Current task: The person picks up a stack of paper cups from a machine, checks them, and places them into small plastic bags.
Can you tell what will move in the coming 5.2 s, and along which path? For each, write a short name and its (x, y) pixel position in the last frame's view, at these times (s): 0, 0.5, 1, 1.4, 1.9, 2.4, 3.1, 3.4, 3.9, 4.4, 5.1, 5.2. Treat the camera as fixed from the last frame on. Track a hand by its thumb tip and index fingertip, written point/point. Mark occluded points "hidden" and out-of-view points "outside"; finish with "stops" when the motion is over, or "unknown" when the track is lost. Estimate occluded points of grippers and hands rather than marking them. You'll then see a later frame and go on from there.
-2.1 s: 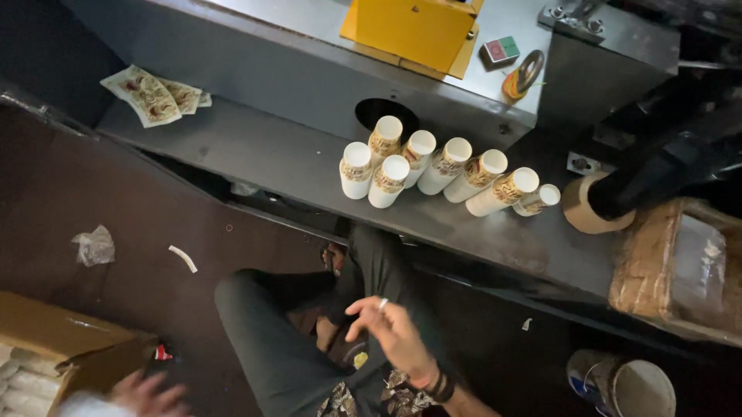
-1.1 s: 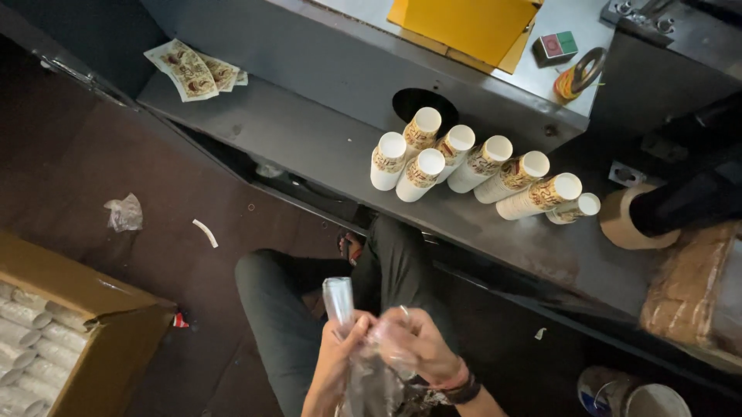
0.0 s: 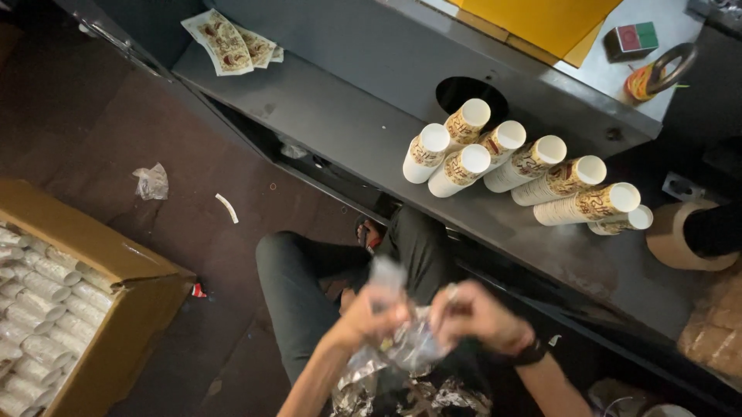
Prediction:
stack of paper cups: (459, 170) (457, 195) (355, 388) (355, 360) outside hidden hidden hidden hidden hidden hidden hidden
stack of paper cups: (588, 204) (588, 204) (588, 204) (588, 204) (588, 204) (588, 204) (588, 204) (588, 204) (588, 204) (588, 204) (377, 368) (381, 379)
bunch of clear plastic bags: (383, 299) (403, 234) (371, 309) (349, 309) (129, 390) (363, 300) (362, 303) (362, 313) (436, 344) (558, 230) (391, 293) (371, 305)
left hand: (404, 316)/(406, 323) (424, 198)/(428, 200) (386, 323)/(390, 322) (361, 325)/(378, 305) (80, 383)/(82, 350) (375, 321)/(354, 278) (385, 320)/(395, 310) (381, 323)/(388, 315) (423, 354)/(425, 336) (609, 240)/(607, 231) (414, 309)/(415, 311) (400, 328)/(399, 328)
right hand: (440, 327)/(434, 326) (471, 196)/(475, 179) unknown

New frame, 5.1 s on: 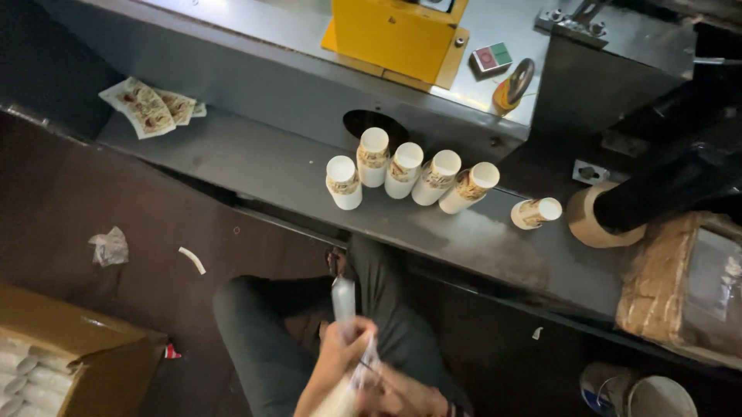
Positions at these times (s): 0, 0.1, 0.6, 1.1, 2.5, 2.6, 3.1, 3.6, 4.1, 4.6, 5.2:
stack of paper cups: (342, 396) (347, 407) (359, 378) (10, 407) hidden hidden hidden hidden hidden hidden hidden
stack of paper cups: (343, 183) (343, 183) (343, 183) (343, 183) (343, 183) (343, 183) (343, 183) (343, 183) (343, 183) (348, 207) (350, 411)
bunch of clear plastic bags: (345, 319) (326, 334) (326, 329) outside (310, 339) (312, 333) (324, 327) (335, 346) (283, 263) (311, 212) (336, 346)
left hand: (369, 330)/(372, 331) (356, 351)/(358, 351) (346, 341)/(350, 330) outside/(86, 412) (338, 328)/(347, 329) (333, 335)/(345, 337) (342, 330)/(352, 339) (347, 356)/(352, 355) (318, 265)/(327, 262) (326, 213)/(322, 211) (352, 361)/(355, 359)
right hand: (305, 381)/(313, 384) (318, 387)/(330, 396) (343, 346)/(350, 307) (350, 317)/(347, 294) (347, 333)/(336, 313) (357, 318)/(351, 308) (344, 337)/(349, 339) (351, 354)/(355, 362) (379, 257)/(375, 266) (364, 205)/(365, 203) (362, 397)/(370, 412)

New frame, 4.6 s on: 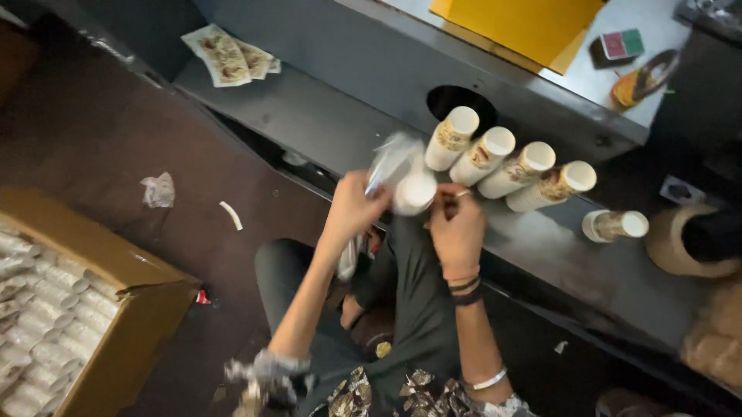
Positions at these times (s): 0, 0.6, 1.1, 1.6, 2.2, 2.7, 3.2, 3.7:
stack of paper cups: (412, 192) (376, 396) (369, 391) hidden hidden hidden hidden hidden
bunch of clear plastic bags: (373, 191) (371, 328) (345, 334) (359, 333) (379, 330) (369, 328) (389, 338) (448, 291)
left hand: (388, 194)/(384, 191) (386, 347)/(387, 346) (356, 352)/(359, 337) unknown
right hand: (432, 193)/(432, 191) (390, 384)/(395, 400) (362, 365)/(362, 343) (385, 328)/(375, 322) (403, 325)/(402, 329) (413, 322)/(399, 311) (414, 349)/(414, 360) (538, 314)/(527, 309)

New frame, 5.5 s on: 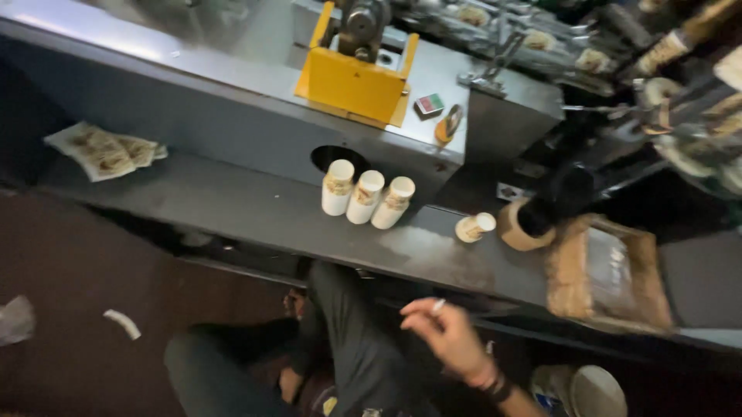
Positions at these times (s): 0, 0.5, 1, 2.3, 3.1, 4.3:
tall stack of paper cups: hidden hidden hidden (399, 317) (444, 193) (511, 191)
bunch of clear plastic bags: hidden (280, 342) (268, 345) (305, 368) (358, 371) (357, 365)

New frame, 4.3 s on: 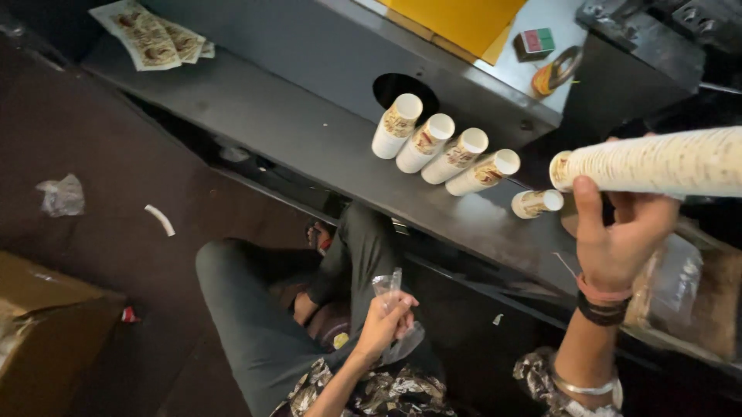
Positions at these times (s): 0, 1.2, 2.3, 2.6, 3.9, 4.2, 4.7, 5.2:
tall stack of paper cups: (649, 164) (543, 178) (507, 193) (508, 192) (522, 232) (522, 232) (534, 233) (559, 219)
bunch of clear plastic bags: (394, 310) (393, 314) (392, 313) (391, 316) (390, 328) stops
right hand: (578, 182)/(635, 153) (518, 197)/(550, 181) (542, 195)/(592, 187) (507, 198)/(540, 173) (508, 240)/(541, 223) (530, 236)/(557, 216) (537, 236)/(586, 216) (521, 222)/(554, 199)

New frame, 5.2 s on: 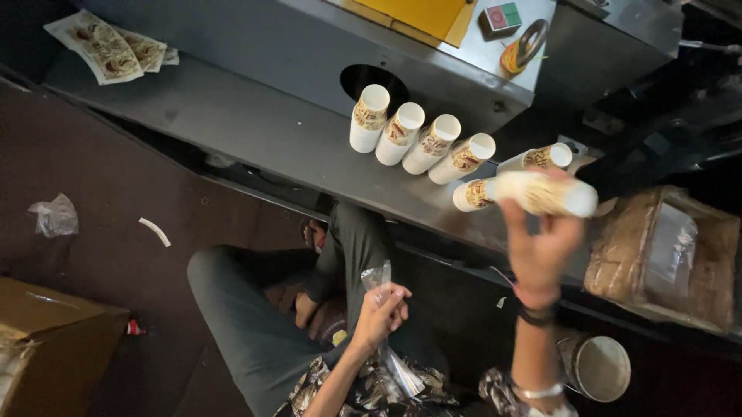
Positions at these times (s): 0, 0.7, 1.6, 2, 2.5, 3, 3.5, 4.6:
tall stack of paper cups: (541, 193) (487, 173) (487, 173) (487, 173) (487, 173) (487, 173) (487, 173) (336, 328)
bunch of clear plastic bags: (383, 315) (372, 292) (347, 303) (334, 297) (332, 300) (377, 328) (464, 229) (292, 331)
left hand: (401, 289)/(409, 297) (376, 307)/(354, 264) (339, 289)/(346, 293) (334, 290)/(349, 295) (349, 296)/(355, 300) (377, 323)/(377, 314) (489, 212)/(491, 210) (320, 327)/(325, 317)
right hand: (501, 200)/(534, 174) (370, 299)/(371, 286) (365, 293)/(366, 288) (367, 280)/(362, 279) (370, 282)/(362, 279) (385, 334)/(386, 338) (538, 193)/(534, 187) (340, 271)/(328, 279)

